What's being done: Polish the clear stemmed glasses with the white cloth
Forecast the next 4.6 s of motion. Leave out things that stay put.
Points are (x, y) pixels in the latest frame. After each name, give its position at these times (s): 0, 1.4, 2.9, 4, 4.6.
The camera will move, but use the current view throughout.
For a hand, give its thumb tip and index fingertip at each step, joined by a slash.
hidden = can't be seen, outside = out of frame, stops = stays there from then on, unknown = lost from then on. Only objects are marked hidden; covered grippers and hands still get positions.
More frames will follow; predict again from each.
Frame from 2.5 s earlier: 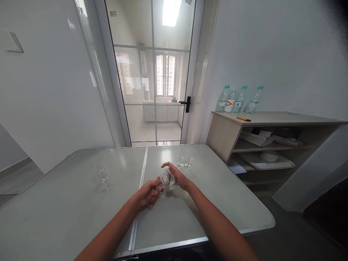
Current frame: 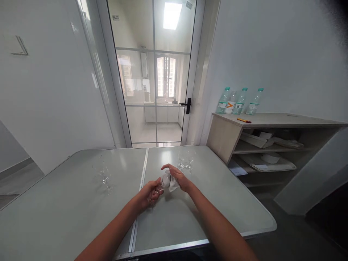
left hand: (162, 178)/(162, 189) (160, 177)/(159, 189) (164, 186)/(162, 179) (159, 175)/(159, 187) (164, 188)/(163, 181)
right hand: (170, 168)/(163, 170) (168, 173)/(158, 169) (168, 169)/(160, 169) (175, 177)/(164, 165) (165, 171)/(161, 167)

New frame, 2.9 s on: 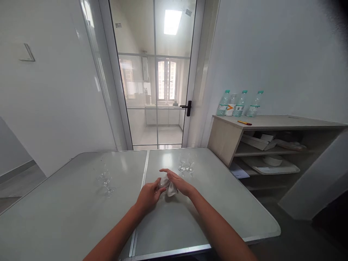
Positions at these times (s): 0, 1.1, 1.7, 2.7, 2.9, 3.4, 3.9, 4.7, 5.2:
white cloth: (170, 186) (172, 183) (167, 180) (169, 180) (169, 178) (169, 176) (169, 172) (167, 182) (170, 183)
left hand: (165, 188)/(163, 182) (160, 178)/(160, 190) (165, 190)/(164, 183) (168, 192)/(166, 183) (168, 189)/(165, 185) (160, 179)/(164, 186) (163, 183)/(163, 178) (162, 190)/(159, 184) (162, 190)/(158, 188)
right hand: (169, 171)/(160, 172) (176, 180)/(165, 167) (166, 173)/(162, 169) (167, 175)/(163, 171) (167, 173)/(164, 169) (167, 175)/(166, 166) (171, 176)/(172, 171) (165, 182)/(165, 179) (171, 192)/(166, 181)

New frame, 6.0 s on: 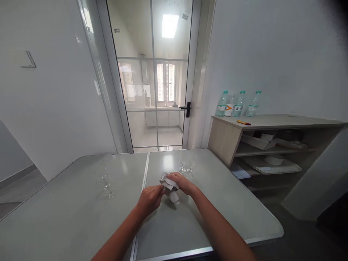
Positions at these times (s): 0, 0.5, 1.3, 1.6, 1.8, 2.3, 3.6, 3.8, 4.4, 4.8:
white cloth: (170, 188) (169, 182) (169, 176) (169, 178) (168, 177) (170, 178) (167, 182) (166, 180) (171, 182) (168, 171)
clear stemmed glass: (166, 187) (166, 186) (164, 181) (164, 183) (163, 182) (165, 183) (163, 185) (161, 185) (170, 189) (161, 179)
left hand: (163, 192)/(162, 196) (164, 193)/(163, 196) (161, 190)/(160, 190) (161, 189)/(159, 189) (161, 188)/(159, 188) (162, 190)/(160, 191) (161, 190)/(160, 185) (163, 190)/(160, 186) (165, 194)/(164, 193) (157, 185)/(155, 184)
right hand: (167, 176)/(168, 182) (167, 178)/(168, 180) (167, 182)/(166, 176) (167, 185)/(165, 178) (167, 183)/(164, 176) (168, 180)/(166, 179) (164, 183)/(165, 180) (164, 181)/(167, 182) (167, 176)/(169, 180) (172, 167)/(169, 173)

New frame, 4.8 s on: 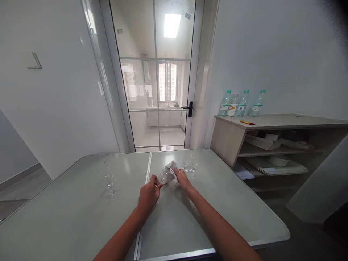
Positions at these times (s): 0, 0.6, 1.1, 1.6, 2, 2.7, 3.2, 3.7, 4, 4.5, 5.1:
white cloth: (170, 171) (168, 179) (168, 177) (175, 172) (164, 182) (172, 173) (160, 177) (163, 182) (162, 188) (164, 186) (166, 188)
clear stemmed glass: (164, 178) (164, 183) (165, 181) (163, 181) (161, 185) (166, 180) (159, 183) (161, 187) (159, 184) stops
left hand: (159, 184)/(157, 184) (166, 189)/(160, 188) (167, 187)/(163, 190) (163, 181)/(162, 183) (167, 190)/(163, 188) (166, 184)/(163, 178) (165, 185)/(154, 172) (161, 181)/(157, 173) (156, 180)/(157, 172) stops
right hand: (174, 167)/(171, 173) (171, 176)/(166, 167) (169, 176)/(167, 171) (179, 167)/(177, 163) (164, 186)/(160, 185) (174, 168)/(172, 168) (162, 180)/(161, 171) (164, 181)/(159, 178) (161, 189)/(158, 190) (162, 187)/(164, 187) (162, 186)/(166, 189)

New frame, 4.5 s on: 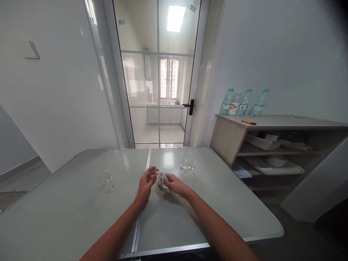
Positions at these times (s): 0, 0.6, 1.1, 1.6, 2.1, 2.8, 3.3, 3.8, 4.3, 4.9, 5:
white cloth: (163, 182) (165, 183) (165, 178) (167, 186) (165, 183) (166, 175) (166, 184) (166, 186) (168, 177) (173, 174) (175, 171)
left hand: (156, 174)/(155, 167) (156, 173)/(156, 169) (158, 175)/(155, 168) (161, 176)/(159, 170) (160, 175)/(155, 171) (160, 174)/(155, 168) (158, 175)/(156, 168) (156, 175)/(157, 167) (157, 176)/(150, 166) (164, 184)/(161, 171) (164, 181)/(160, 169)
right hand: (161, 182)/(163, 183) (161, 182)/(165, 184) (163, 180)/(167, 180) (165, 180)/(168, 185) (161, 185)/(161, 184) (164, 181)/(165, 179) (162, 182)/(165, 184) (163, 182)/(165, 185) (172, 165)/(169, 173) (168, 172)/(170, 170) (171, 172)/(172, 171)

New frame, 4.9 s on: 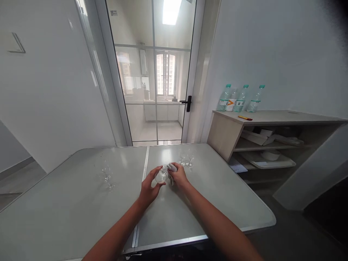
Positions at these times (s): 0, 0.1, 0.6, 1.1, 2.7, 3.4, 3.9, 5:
white cloth: (171, 171) (172, 168) (162, 187) (165, 178) (175, 171) (167, 193) stops
clear stemmed glass: (161, 176) (161, 174) (154, 174) (165, 166) (175, 158) stops
clear stemmed glass: (108, 179) (108, 179) (108, 179) (108, 179) (107, 173) (153, 177) (152, 178) (152, 169)
left hand: (162, 182)/(159, 169) (162, 179)/(157, 167) (159, 173)/(153, 164) (157, 172)/(151, 164) (116, 170)/(115, 165) (154, 176)/(154, 177) (145, 168)/(148, 164) (153, 174)/(150, 165)
right hand: (166, 170)/(167, 168) (168, 169)/(169, 169) (166, 192)/(157, 184) (168, 185)/(162, 179) (174, 172)/(173, 167) (153, 187)/(152, 186) (156, 182)/(152, 183) (170, 182)/(163, 171)

